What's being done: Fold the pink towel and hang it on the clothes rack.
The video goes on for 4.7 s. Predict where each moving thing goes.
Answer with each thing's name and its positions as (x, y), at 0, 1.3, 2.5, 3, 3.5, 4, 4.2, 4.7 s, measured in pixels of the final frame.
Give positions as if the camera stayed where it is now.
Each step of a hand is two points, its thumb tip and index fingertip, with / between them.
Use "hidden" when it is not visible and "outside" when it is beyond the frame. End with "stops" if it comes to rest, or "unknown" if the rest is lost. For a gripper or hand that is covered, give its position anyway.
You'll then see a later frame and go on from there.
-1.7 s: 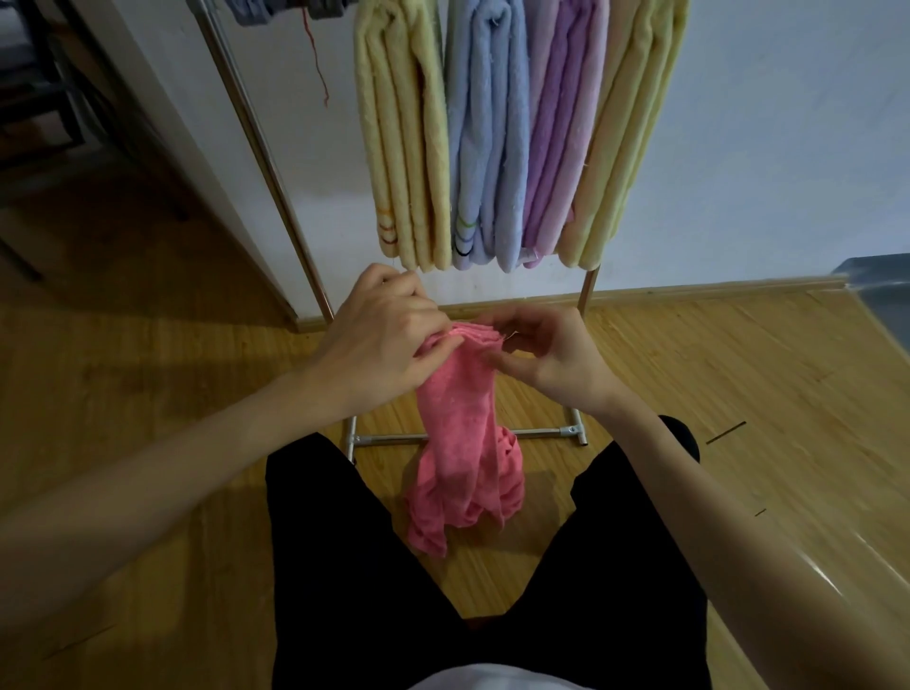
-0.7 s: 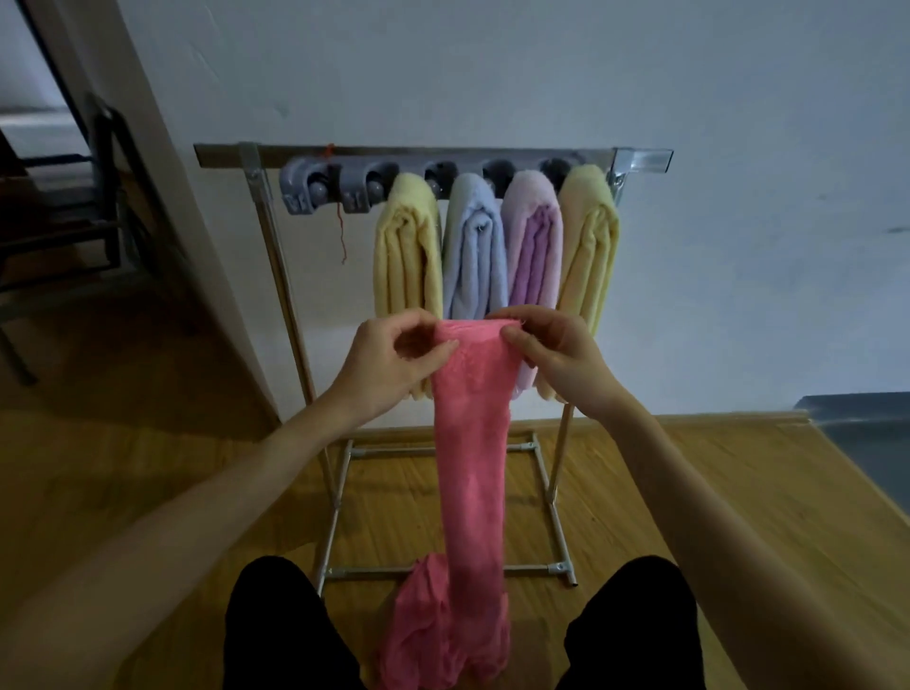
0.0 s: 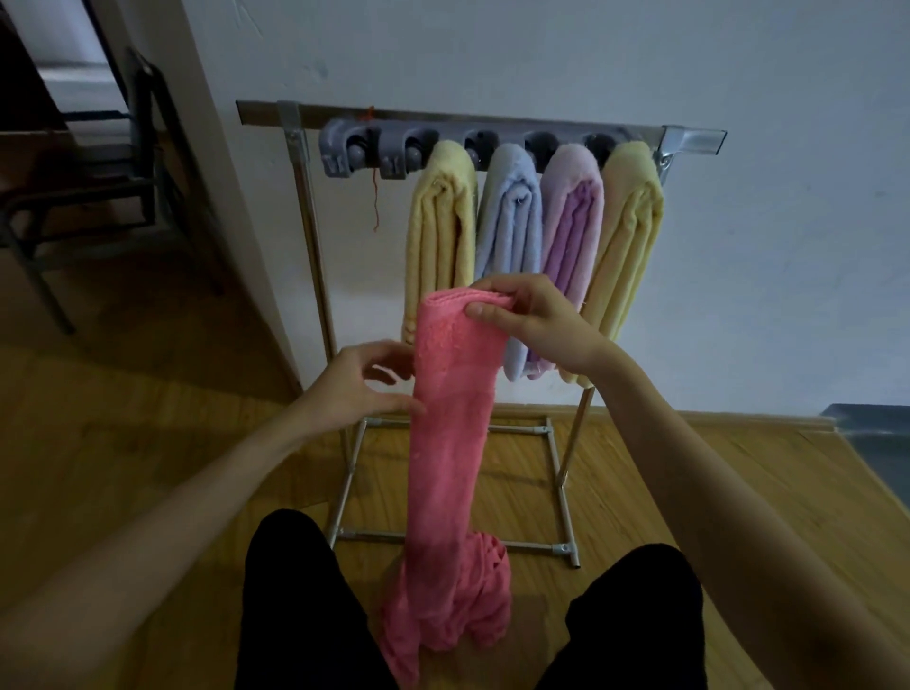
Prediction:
pink towel: (446, 455) (433, 440) (400, 372) (369, 170) (379, 241) (386, 260) (383, 259) (403, 273)
left hand: (429, 411)/(427, 364) (474, 403)/(449, 418) (338, 360)/(362, 372) (301, 196)/(303, 157) (333, 162)/(348, 128) (345, 189)/(366, 153) (359, 177)/(376, 151) (353, 224)/(374, 205)
right hand: (471, 304)/(464, 307) (544, 481)/(539, 455) (452, 356)/(419, 380) (405, 189)/(389, 176) (393, 155)/(401, 169) (383, 206)/(395, 209) (391, 227)/(397, 226) (414, 277)/(409, 269)

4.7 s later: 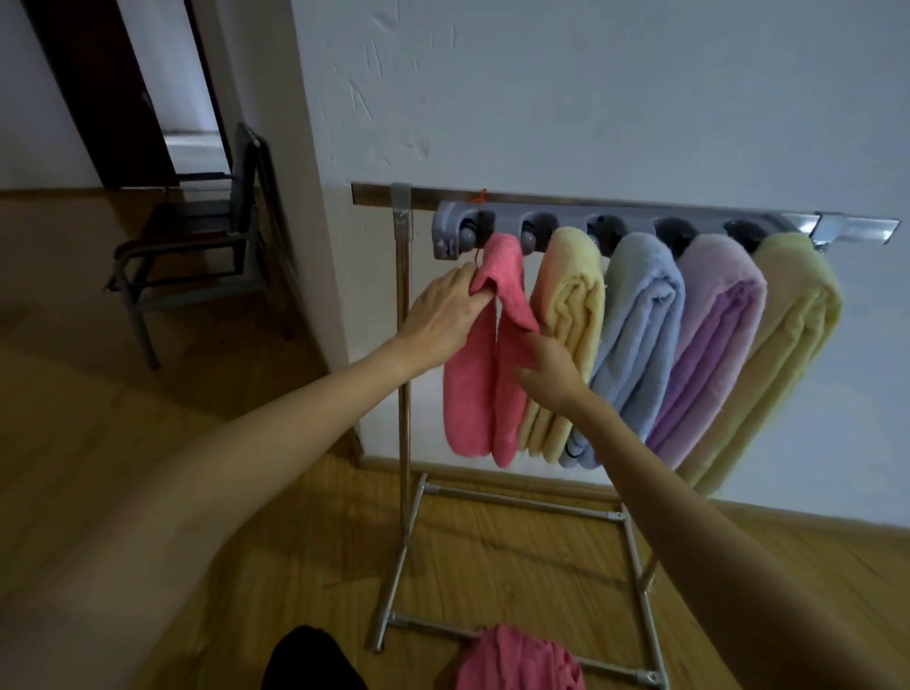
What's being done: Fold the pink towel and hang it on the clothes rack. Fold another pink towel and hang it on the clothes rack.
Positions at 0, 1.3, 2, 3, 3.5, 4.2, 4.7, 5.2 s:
pink towel: hidden outside outside (499, 689) outside (507, 684) (538, 686) outside
left hand: (460, 309)/(483, 289) (461, 480)/(479, 440) (459, 658)/(468, 606) outside outside (496, 686)/(498, 677) (506, 609)/(503, 604) outside/(546, 665)
right hand: (520, 367)/(513, 357) (496, 462)/(490, 419) (555, 679)/(550, 626) outside outside/(514, 685) outside outside (595, 584)/(589, 614)

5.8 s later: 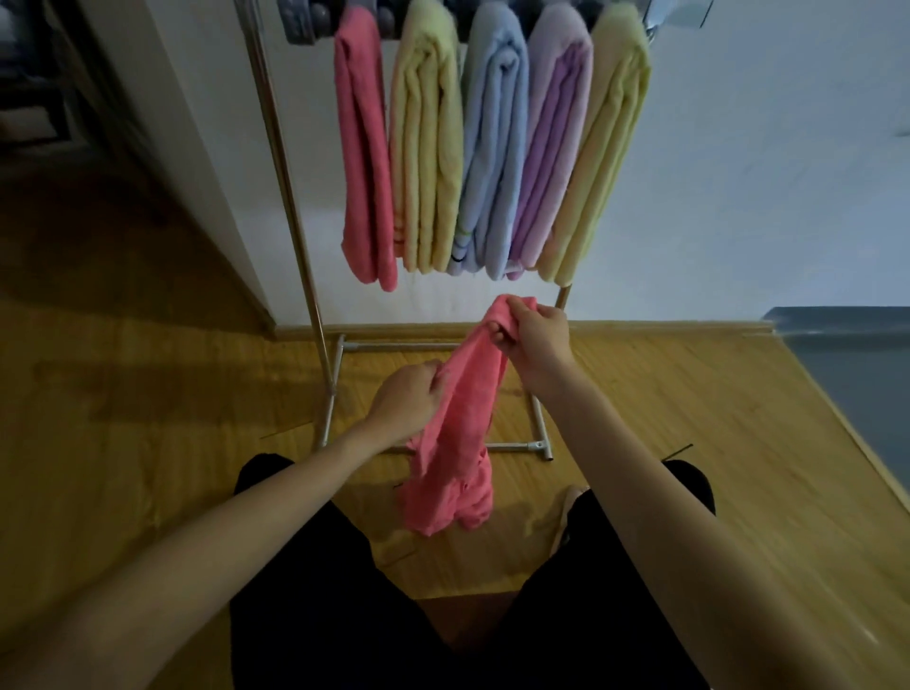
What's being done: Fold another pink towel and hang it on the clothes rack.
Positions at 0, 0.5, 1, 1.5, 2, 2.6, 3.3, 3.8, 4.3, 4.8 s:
pink towel: (461, 415) (489, 435) (459, 409) (444, 374) (437, 364) (441, 385) (463, 372) (460, 371) (440, 380) (454, 376)
left hand: (449, 367)/(440, 388) (420, 328)/(437, 332) (405, 288)/(420, 284) (411, 265)/(431, 264) (405, 262)/(425, 256) (378, 310)/(377, 304) (424, 330)/(481, 316) (443, 326)/(435, 321) (454, 281)/(444, 282) (459, 273)/(437, 280)
right hand: (507, 302)/(502, 305) (543, 326)/(554, 319) (508, 331)/(501, 331) (492, 350)/(477, 346) (470, 339)/(479, 345) (496, 316)/(499, 309) (497, 249)/(486, 232) (475, 258)/(463, 246) (474, 272)/(470, 273) (467, 298)/(462, 277)

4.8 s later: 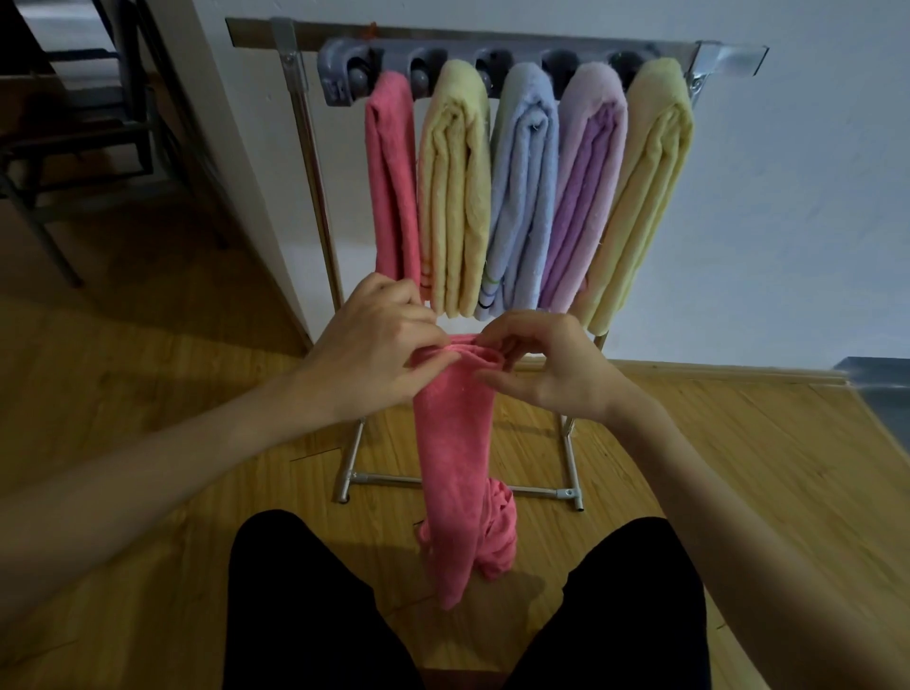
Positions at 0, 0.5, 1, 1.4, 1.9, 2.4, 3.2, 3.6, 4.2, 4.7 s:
pink towel: (454, 462) (458, 441) (475, 433) (444, 440) (454, 424) (434, 425) (436, 408) (445, 392) (392, 272) (370, 18)
left hand: (467, 349)/(448, 350) (446, 355)/(433, 300) (465, 328)/(468, 315) (425, 431)/(427, 392) (427, 471)/(428, 463) (464, 379)/(429, 397) (445, 369)/(423, 378) (381, 377)/(405, 359) (325, 279)/(355, 271) (261, 39)/(293, 15)
right hand: (478, 370)/(474, 347) (496, 328)/(483, 321) (488, 335)/(484, 311) (462, 319)/(475, 333) (532, 291)/(527, 309) (525, 439)/(535, 426) (476, 381)/(460, 388) (515, 366)/(496, 339) (478, 264)/(423, 276) (437, 68)/(416, 45)

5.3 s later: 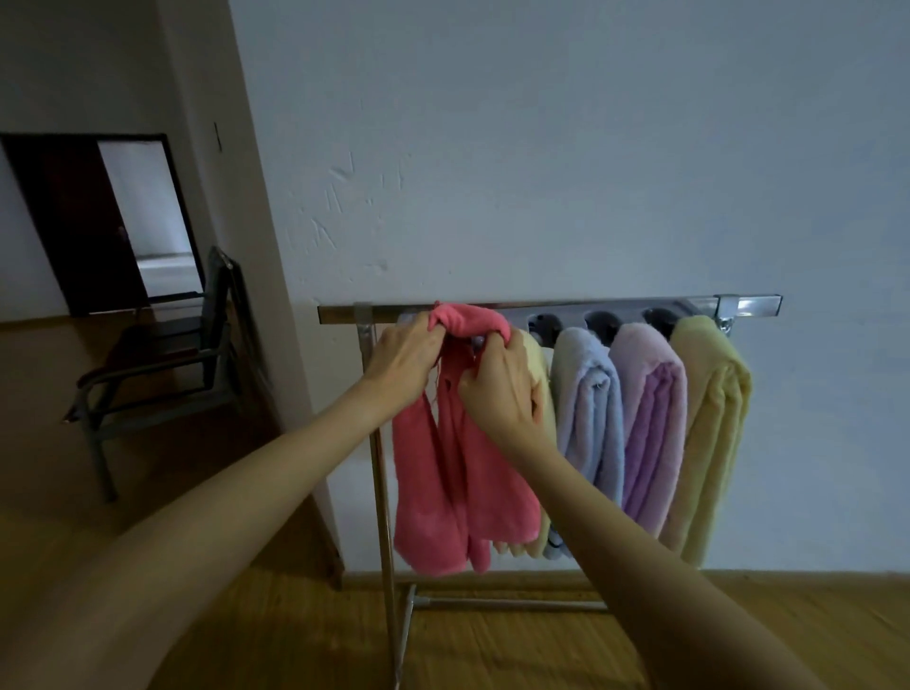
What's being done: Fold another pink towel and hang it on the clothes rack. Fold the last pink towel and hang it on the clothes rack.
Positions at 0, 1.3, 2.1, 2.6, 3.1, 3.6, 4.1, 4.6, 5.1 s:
pink towel: (466, 405) (429, 472) (432, 465) (446, 468) (405, 476) (407, 457) (440, 467) (531, 552) (531, 552)
left hand: (423, 346)/(440, 320) (433, 480)/(403, 442) (428, 501)/(430, 484) (462, 475)/(444, 481) (409, 472)/(384, 462) (413, 476)/(391, 460) (458, 516)/(440, 499) outside/(444, 644) outside
right hand: (475, 361)/(484, 339) (486, 443)/(476, 404) (502, 475)/(487, 463) (516, 481)/(490, 449) (446, 492)/(450, 506) (461, 484)/(468, 493) (465, 513)/(463, 509) (539, 682)/(542, 651) outside

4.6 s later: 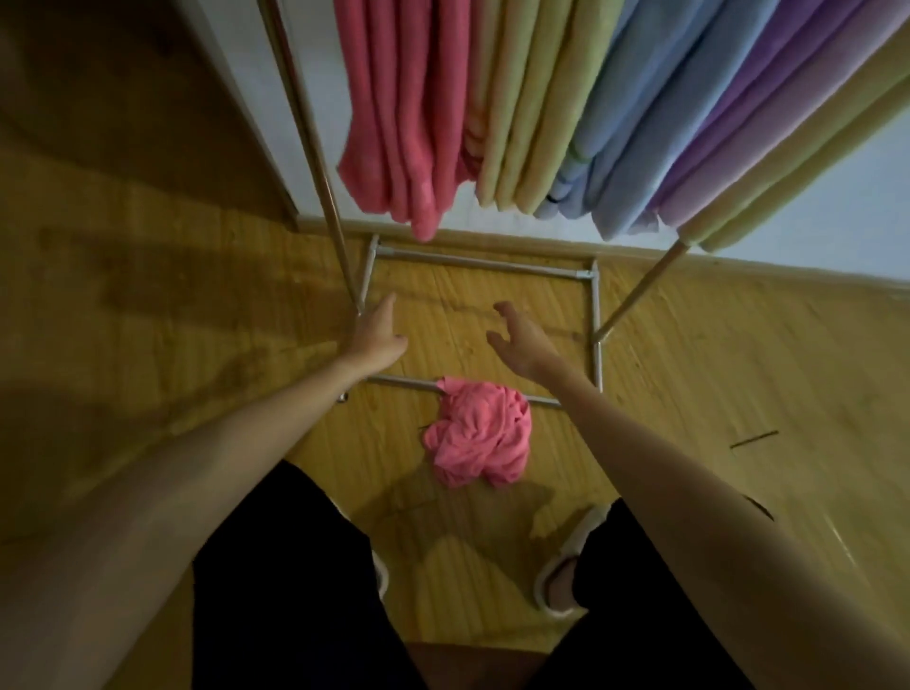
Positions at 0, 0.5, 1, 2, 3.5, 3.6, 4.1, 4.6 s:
pink towel: (475, 435) (475, 435) (471, 429) (473, 431) (532, 442) (519, 470) (451, 497) (464, 501)
left hand: (403, 338)/(392, 292) (436, 458)/(434, 423) (454, 453)/(440, 446) (440, 435)/(444, 434) (438, 352)/(457, 360) (429, 353)/(449, 357) (405, 401)/(420, 424) (412, 385)/(430, 410)
right hand: (489, 334)/(499, 308) (498, 458)/(503, 425) (484, 457)/(485, 423) (491, 418)/(486, 414) (693, 382)/(669, 358) (661, 415)/(658, 392) (548, 483)/(543, 470) (511, 564)/(488, 504)

